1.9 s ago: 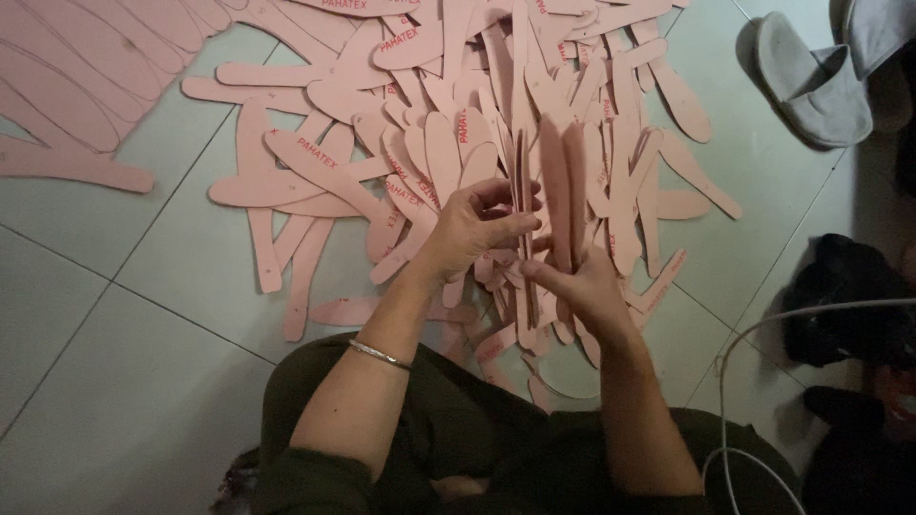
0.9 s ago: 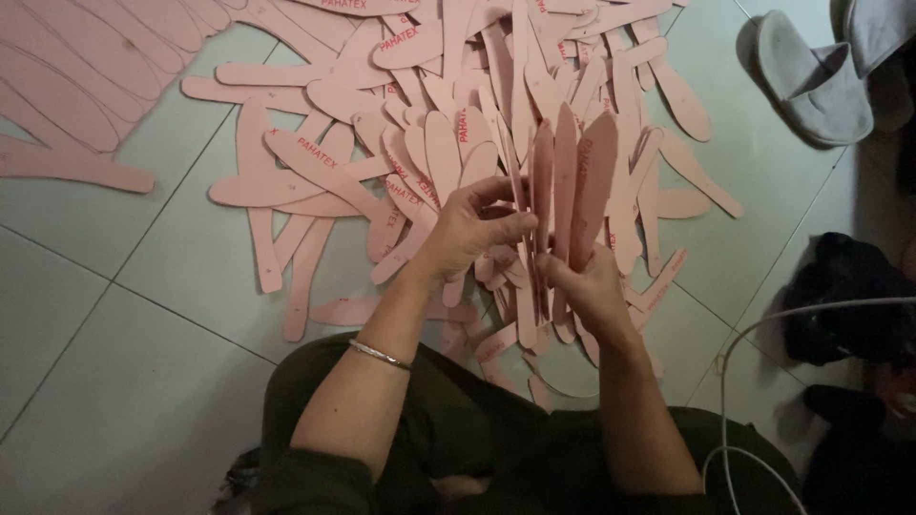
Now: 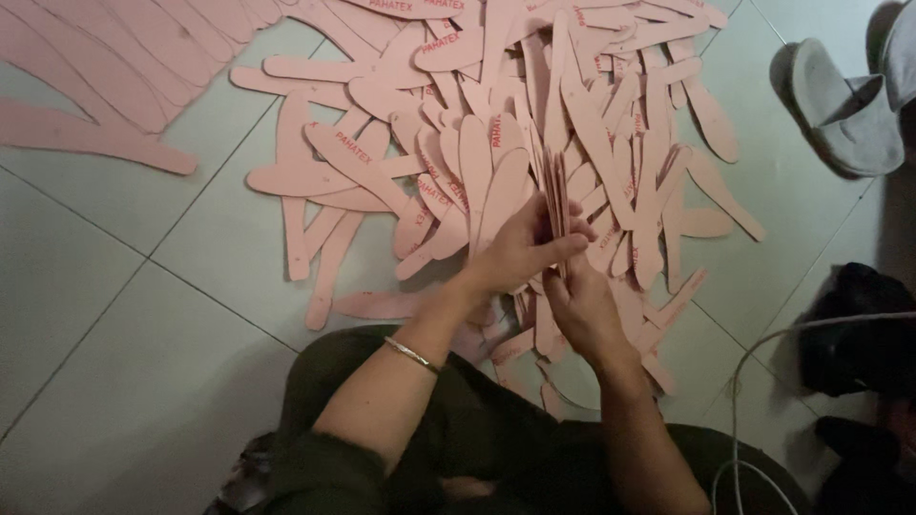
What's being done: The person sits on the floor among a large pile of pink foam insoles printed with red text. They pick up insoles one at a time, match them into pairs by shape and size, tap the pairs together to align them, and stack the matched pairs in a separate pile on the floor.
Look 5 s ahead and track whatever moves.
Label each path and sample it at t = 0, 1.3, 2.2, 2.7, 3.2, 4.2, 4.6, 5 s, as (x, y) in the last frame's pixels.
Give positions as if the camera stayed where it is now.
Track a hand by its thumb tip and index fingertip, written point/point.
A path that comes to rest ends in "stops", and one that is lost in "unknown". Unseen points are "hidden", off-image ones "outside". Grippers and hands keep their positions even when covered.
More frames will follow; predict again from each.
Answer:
thick stack of pink insoles: (558, 215) (237, 179) (253, 182) (251, 179) (260, 176) (306, 345) (330, 449) (349, 444)
handful of loose pink insoles: hidden hidden (443, 53) (549, 98) hidden hidden hidden hidden
handful of loose pink insoles: hidden hidden hidden hidden hidden (604, 169) (550, 275) hidden
left hand: (580, 243)/(576, 208) (242, 137)/(233, 124) (253, 144)/(245, 138) (255, 142)/(244, 136) (265, 142)/(255, 133) (331, 329)/(330, 311) (358, 427)/(365, 403) (376, 425)/(379, 409)
right hand: (549, 269)/(554, 256) (448, 166)/(443, 142) (465, 101)/(472, 107) (561, 125)/(555, 104) (513, 219)/(539, 149) (598, 220)/(618, 199) (580, 258)/(576, 222) (508, 339)/(517, 299)

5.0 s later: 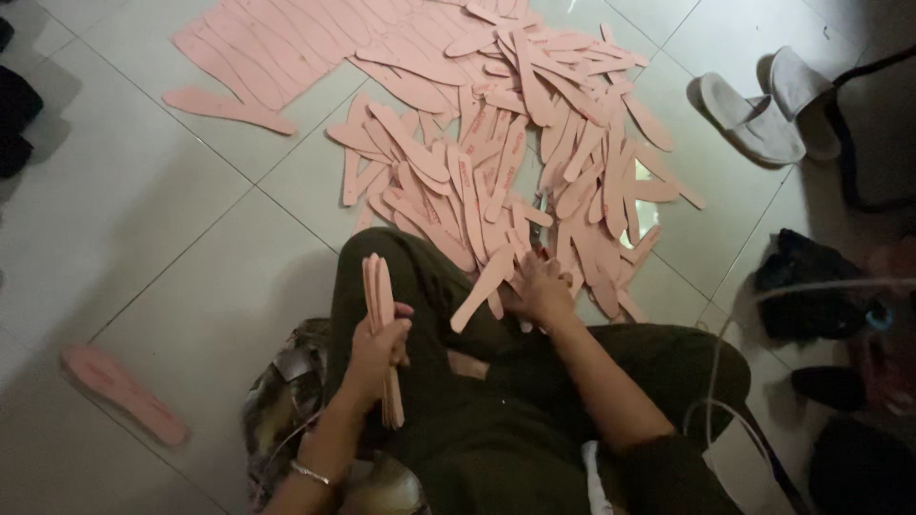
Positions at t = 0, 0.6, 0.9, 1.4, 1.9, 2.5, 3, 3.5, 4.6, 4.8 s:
handful of loose pink insoles: (584, 246) (581, 217) (614, 207) (600, 195) hidden hidden hidden hidden hidden hidden
handful of loose pink insoles: hidden hidden hidden hidden hidden hidden hidden (592, 211) (595, 188) (596, 188)
right hand: (512, 291)/(518, 259) (576, 255)/(579, 242) (619, 248)/(629, 222) (594, 242)/(599, 219) (510, 289)/(529, 247) (545, 249)/(547, 242) (534, 274)/(571, 224) (567, 267)/(597, 225) (558, 204)/(597, 192) (561, 219)/(581, 198)

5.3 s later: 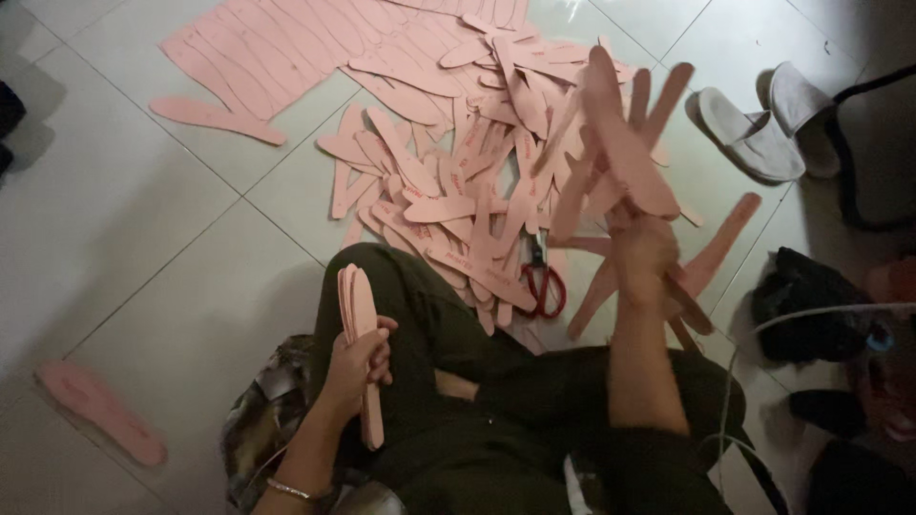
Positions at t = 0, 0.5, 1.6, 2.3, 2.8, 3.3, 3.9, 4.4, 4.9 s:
thick stack of pink insoles: (362, 355) (361, 357) (360, 360) (357, 357) (355, 358) (352, 357) (353, 353) (369, 347) (369, 328)
handful of loose pink insoles: (623, 164) (493, 209) hidden hidden hidden hidden hidden hidden hidden
plain pink insole: hidden hidden (560, 256) (584, 224) (615, 279) (616, 283) (593, 303) (559, 245) (438, 319)
left hand: (383, 330)/(393, 326) (384, 332)/(394, 328) (383, 336)/(392, 332) (381, 335)/(389, 331) (380, 336)/(388, 330) (377, 336)/(386, 331) (378, 332)/(386, 327) (399, 330)/(393, 317) (396, 305)/(391, 295)
right hand: (600, 225)/(622, 225) (529, 256)/(544, 235) (550, 256)/(569, 252) (601, 252)/(596, 228) (492, 295)/(521, 249) (558, 254)/(572, 233) (555, 268)/(574, 272) (588, 246)/(602, 241) (487, 351)/(477, 327)

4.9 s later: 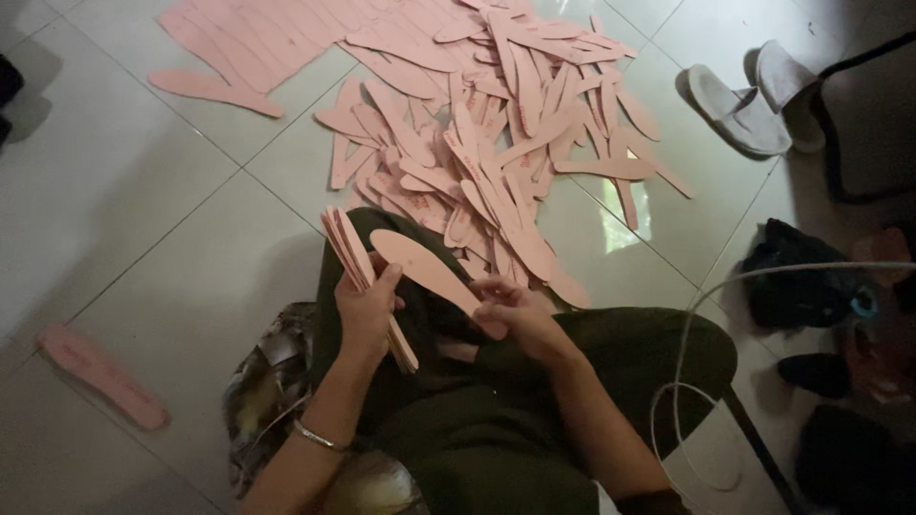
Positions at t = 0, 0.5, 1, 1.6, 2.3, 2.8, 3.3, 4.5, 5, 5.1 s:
thick stack of pink insoles: (369, 289) (377, 292) (381, 296) (430, 300) (442, 273) (367, 277) (197, 326) (151, 329) (98, 383) (100, 382)
plain pink insole: (437, 280) (435, 300) (435, 308) (438, 300) hidden hidden hidden hidden hidden hidden
left hand: (395, 266)/(390, 258) (402, 269)/(397, 264) (405, 273)/(400, 266) (437, 289)/(451, 277) (427, 272)/(377, 237) (377, 264)/(354, 249) (190, 293)/(179, 297) (133, 305)/(115, 302) (100, 354)/(22, 388) (105, 350)/(31, 386)
right hand: (484, 312)/(474, 290) (464, 333)/(461, 326) (459, 345)/(461, 336) (459, 332)/(458, 328) (463, 297)/(464, 284) (417, 339)/(402, 300) (479, 315)/(466, 289) (484, 306)/(470, 293) stops

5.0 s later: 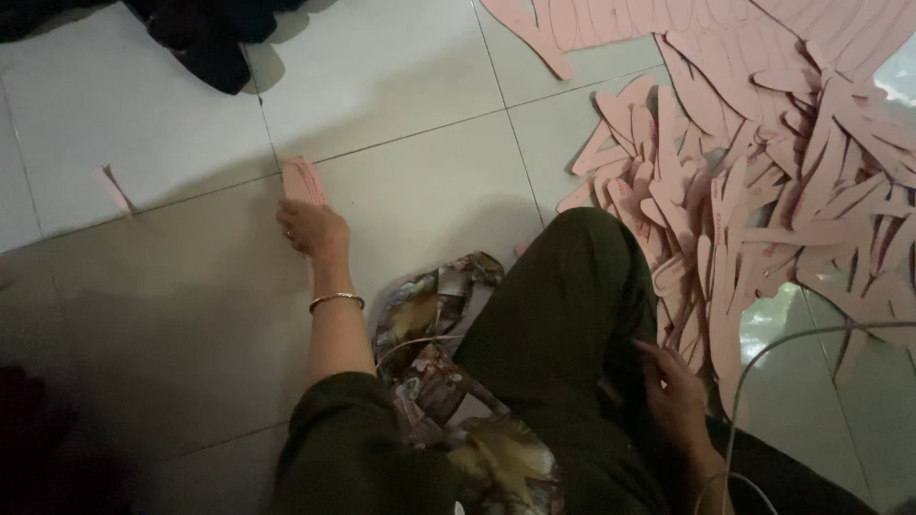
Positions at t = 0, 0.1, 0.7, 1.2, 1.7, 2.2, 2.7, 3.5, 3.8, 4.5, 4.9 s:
thick stack of pink insoles: (311, 220) (311, 220) (314, 221) (323, 216) (358, 225) (360, 210) (366, 225) (333, 213) (315, 213) (306, 209) (304, 202)
thin stack of pink insoles: (315, 222) (314, 222) (310, 224) (315, 217) (347, 225) (347, 210) (358, 225) (326, 214) (310, 215) (302, 211) (301, 204)
left hand: (323, 199)/(266, 193) (327, 197)/(271, 195) (326, 199)/(293, 199) (326, 200)/(287, 199) (370, 188)/(314, 189) (362, 187)/(331, 161) (366, 210)/(351, 184) (325, 193)/(277, 173) (308, 194)/(281, 200) (307, 197)/(267, 186) (310, 198)/(272, 184)
right hand: (646, 359)/(641, 339) (646, 361)/(639, 341) (645, 358)/(641, 339) (641, 360)/(634, 337) (636, 356)/(631, 336) (639, 357)/(629, 336) (639, 352)/(631, 333) (636, 353)/(629, 335) (636, 353)/(627, 337) (639, 357)/(629, 339) (692, 308)/(715, 283)

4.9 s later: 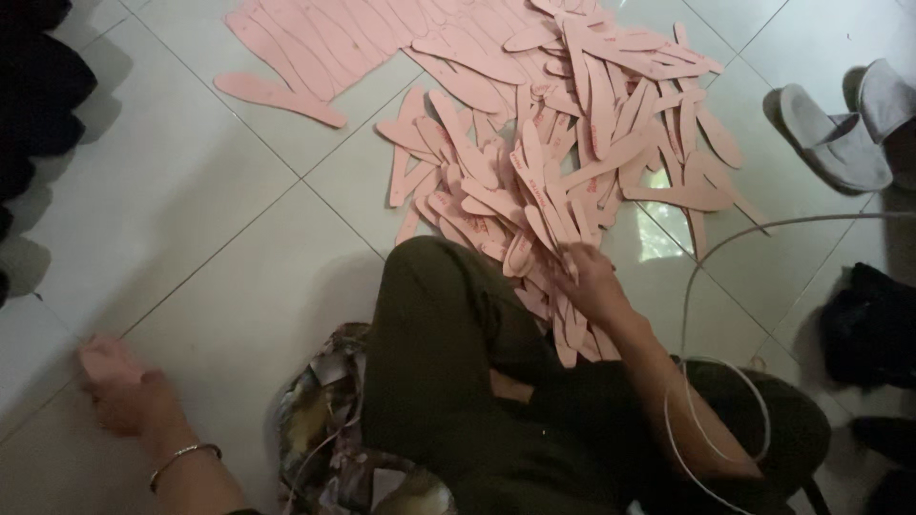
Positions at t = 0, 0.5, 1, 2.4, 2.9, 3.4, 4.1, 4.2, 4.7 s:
thick stack of pink insoles: (126, 389) (154, 385) hidden hidden hidden hidden hidden hidden hidden
thin stack of pink insoles: (124, 392) (154, 387) hidden hidden hidden hidden hidden hidden hidden
small bundle of pink insoles: hidden (533, 178) (534, 178) (512, 143) (557, 170) (575, 211) (553, 178) (551, 173) (560, 181)
pink insole with red print: (680, 197) (680, 197) (680, 197) (688, 201) (664, 263) (581, 228) (583, 162) (581, 161) (572, 170)
left hand: (151, 367)/(99, 379) (444, 152)/(419, 124) (541, 154)/(524, 135) (485, 83)/(517, 87) (547, 116)/(585, 133) (594, 165)/(621, 203) (547, 118)/(581, 136) (542, 114)/(577, 130) (555, 124)/(570, 133)
right hand: (555, 277)/(563, 245) (543, 260)/(568, 231) (544, 279)/(568, 241) (637, 227)/(638, 214) (666, 199)/(673, 213) (633, 187)/(634, 184) (617, 203)/(618, 206) (604, 209)/(599, 222) (574, 207)/(567, 214)

